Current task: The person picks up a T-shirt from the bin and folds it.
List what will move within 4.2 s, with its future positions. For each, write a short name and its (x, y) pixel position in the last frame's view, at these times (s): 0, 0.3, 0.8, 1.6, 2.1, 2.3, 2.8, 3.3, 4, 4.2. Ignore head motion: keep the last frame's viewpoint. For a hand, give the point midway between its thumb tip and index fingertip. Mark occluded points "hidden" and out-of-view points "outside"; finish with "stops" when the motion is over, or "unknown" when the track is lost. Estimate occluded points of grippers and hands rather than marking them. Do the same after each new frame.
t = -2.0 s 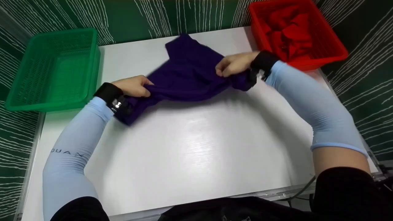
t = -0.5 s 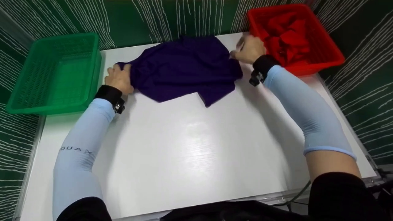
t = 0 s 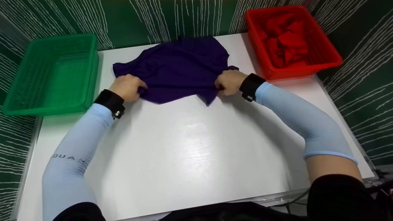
purple T-shirt: (182, 70) (179, 75) (181, 81) (181, 82) (181, 84) (182, 86) (185, 89) (194, 96) (194, 98) hidden
left hand: (149, 90) (138, 106) (137, 82) (138, 90) (130, 99) (146, 87) (147, 89) (147, 90) (136, 68) unknown
right hand: (228, 92) (231, 85) (223, 89) (227, 100) (221, 97) (222, 102) (227, 106) (227, 99) (226, 63) unknown

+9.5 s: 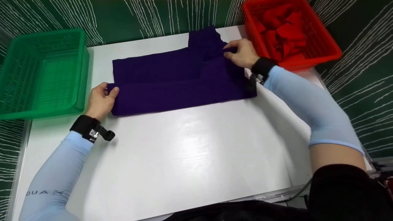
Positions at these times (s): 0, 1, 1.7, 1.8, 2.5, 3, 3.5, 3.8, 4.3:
purple T-shirt: (185, 79) (184, 79) (181, 78) (181, 79) (181, 83) (183, 94) stops
right hand: (233, 50) (246, 79) (206, 84) (215, 81) (236, 84) (237, 87) (229, 48) (225, 55) (221, 45)

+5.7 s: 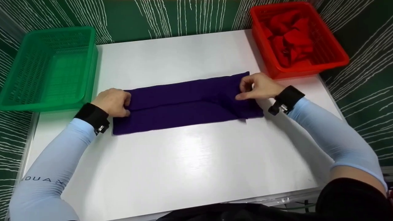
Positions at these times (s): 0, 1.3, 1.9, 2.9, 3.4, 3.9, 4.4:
purple T-shirt: (189, 104) (184, 99) (190, 101) (182, 98) (194, 96) stops
left hand: (134, 107) (192, 94) (148, 91) (161, 100) (197, 110) (193, 133) (188, 151)
right hand: (248, 95) (196, 92) (241, 79) (217, 95) (203, 69) (210, 98) (230, 147)

